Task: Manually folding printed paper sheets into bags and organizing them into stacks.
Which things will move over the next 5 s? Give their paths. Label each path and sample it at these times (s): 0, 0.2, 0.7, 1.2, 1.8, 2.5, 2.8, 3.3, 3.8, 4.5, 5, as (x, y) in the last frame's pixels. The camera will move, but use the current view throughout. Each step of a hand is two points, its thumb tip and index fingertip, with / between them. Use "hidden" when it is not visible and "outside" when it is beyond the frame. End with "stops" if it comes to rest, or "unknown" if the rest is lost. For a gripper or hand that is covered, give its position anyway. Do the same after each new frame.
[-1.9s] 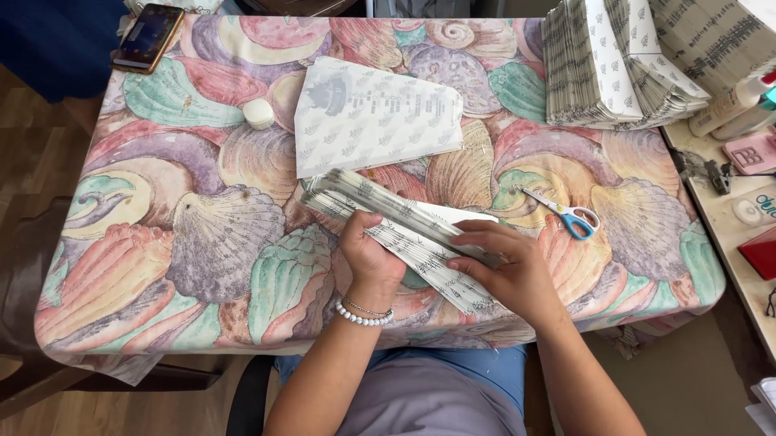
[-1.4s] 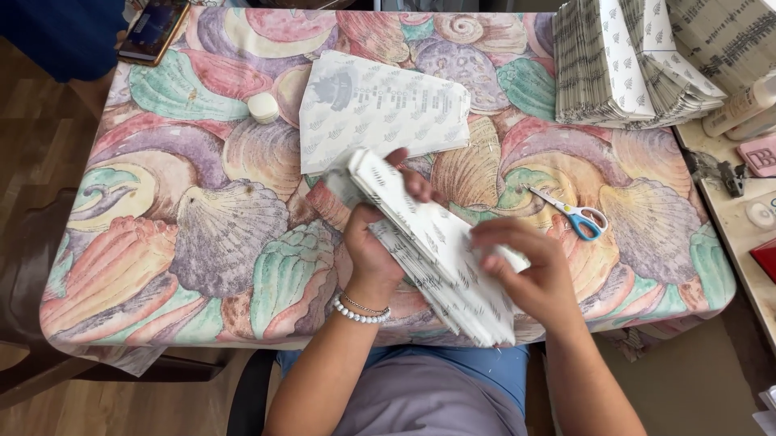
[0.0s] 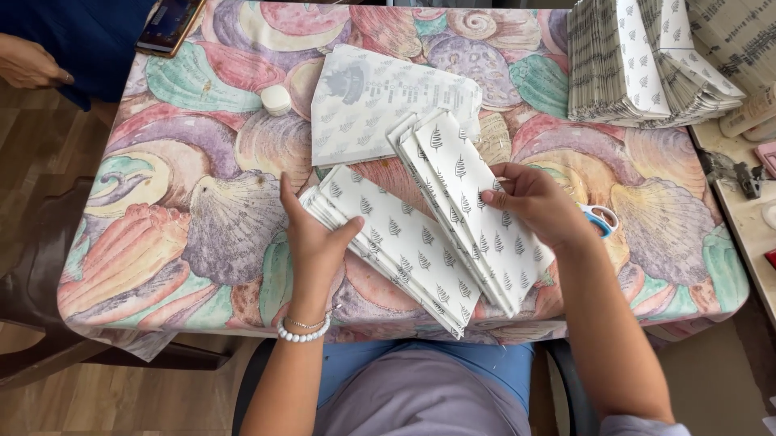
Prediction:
stack of folded leaf-print paper bags: (394, 248) (395, 258) (392, 268) stops
stack of folded leaf-print paper bags: (473, 212) (485, 208) (476, 207) (490, 199) (489, 200) (490, 205) (489, 206) (489, 207) (484, 206) (482, 211) (432, 236)
left hand: (353, 220)/(277, 170) (346, 237)/(270, 180) (400, 204)/(411, 181) (443, 213)/(445, 213) (450, 211)/(451, 211) (450, 209)/(454, 212) (445, 213)/(455, 208) (448, 210)/(461, 199) (463, 207)/(485, 191) (452, 215)/(481, 177) (343, 292)/(321, 256)
right hand: (472, 197)/(469, 180) (494, 192)/(487, 179) (489, 208)/(490, 174) (498, 240)/(501, 235) (498, 240)/(501, 232) (500, 240)/(496, 232) (497, 243)/(505, 210) (488, 243)/(496, 191) (488, 231)/(487, 193) (489, 226)/(496, 184) (450, 228)/(447, 225)

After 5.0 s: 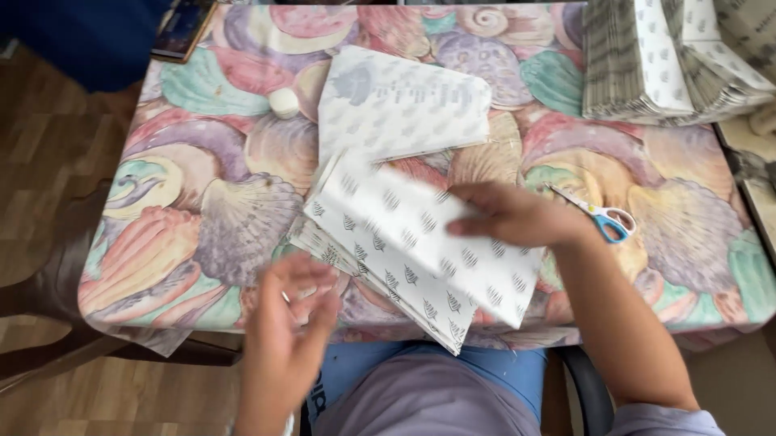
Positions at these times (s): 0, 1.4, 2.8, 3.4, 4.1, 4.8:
stack of folded leaf-print paper bags: (386, 276) (413, 180) (387, 216) (479, 258) (460, 252) (468, 260)
left hand: (333, 296)/(315, 259) (383, 245)/(374, 187) (387, 263)/(380, 252) (427, 305)/(435, 230) (405, 286)/(441, 207) (459, 283)/(462, 215)
right hand: (448, 231)/(446, 227) (422, 236)/(420, 190) (417, 246)/(409, 233) (464, 249)/(467, 249) (482, 294)/(452, 229) (448, 285)/(438, 241)

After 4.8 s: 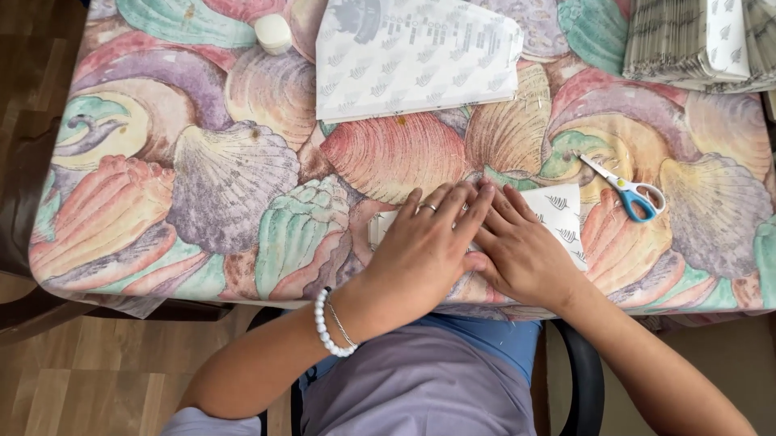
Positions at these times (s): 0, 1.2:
left hand: (479, 264)/(491, 188) (444, 260)/(437, 241)
right hand: (463, 264)/(453, 213) (491, 268)/(484, 196)

